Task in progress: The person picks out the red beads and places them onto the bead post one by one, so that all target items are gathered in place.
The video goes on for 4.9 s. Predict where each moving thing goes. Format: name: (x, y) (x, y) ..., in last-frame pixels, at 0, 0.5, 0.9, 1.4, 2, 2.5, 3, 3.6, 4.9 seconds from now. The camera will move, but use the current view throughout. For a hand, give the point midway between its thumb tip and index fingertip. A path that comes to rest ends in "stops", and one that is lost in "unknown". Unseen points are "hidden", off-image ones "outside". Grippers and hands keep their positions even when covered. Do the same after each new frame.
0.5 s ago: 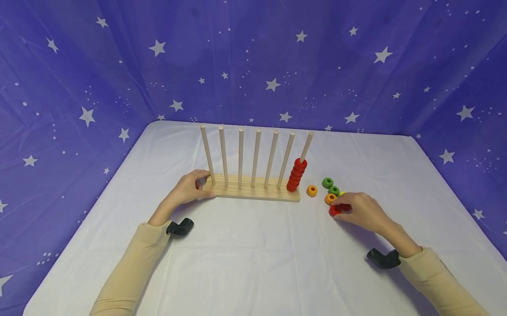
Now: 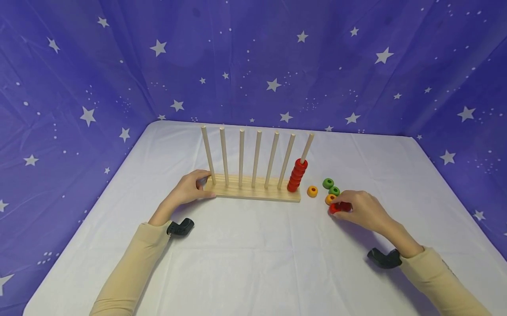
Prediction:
red wooden bead: (335, 209) (332, 199) (331, 190) (329, 182) (326, 172) (324, 164) (323, 146) (317, 138) (311, 135)
right hand: (334, 210) (332, 201) (330, 192) (329, 184) (323, 174) (322, 166) (324, 148) (317, 138) (310, 135)

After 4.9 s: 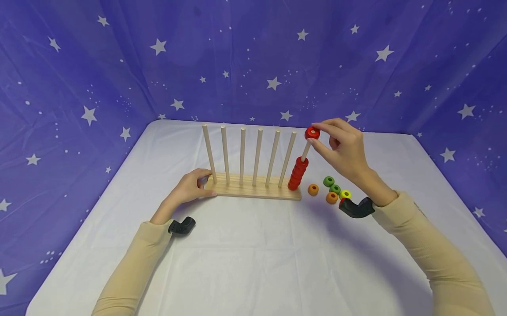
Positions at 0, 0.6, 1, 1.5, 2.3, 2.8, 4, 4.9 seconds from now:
red wooden bead: (312, 133) (310, 140) (308, 145) (306, 151) (303, 156) stops
right hand: (311, 133) (308, 140) (306, 146) (303, 153) (302, 159) (305, 160) (342, 188) (351, 200)

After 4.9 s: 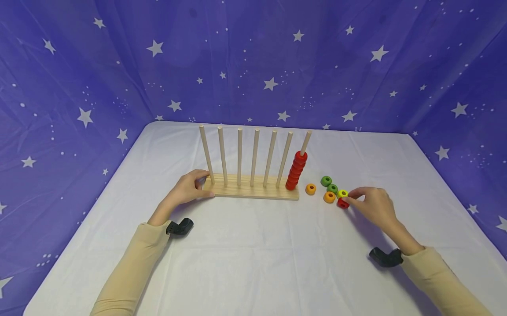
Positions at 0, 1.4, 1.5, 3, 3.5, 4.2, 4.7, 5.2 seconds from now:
red wooden bead: (343, 203) (344, 201) (344, 199) (331, 174) (328, 167) (322, 155) (319, 143) (315, 138)
right hand: (349, 199) (344, 203) (344, 201) (331, 175) (328, 169) (322, 156) (319, 144) (315, 137)

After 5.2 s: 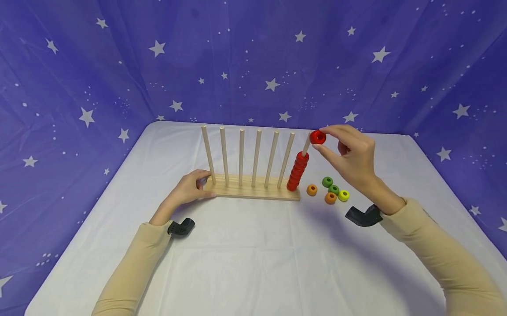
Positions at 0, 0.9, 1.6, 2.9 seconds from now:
red wooden bead: (318, 138) (313, 133) (311, 133) (307, 145)
right hand: (317, 138) (313, 132) (311, 132) (305, 146)

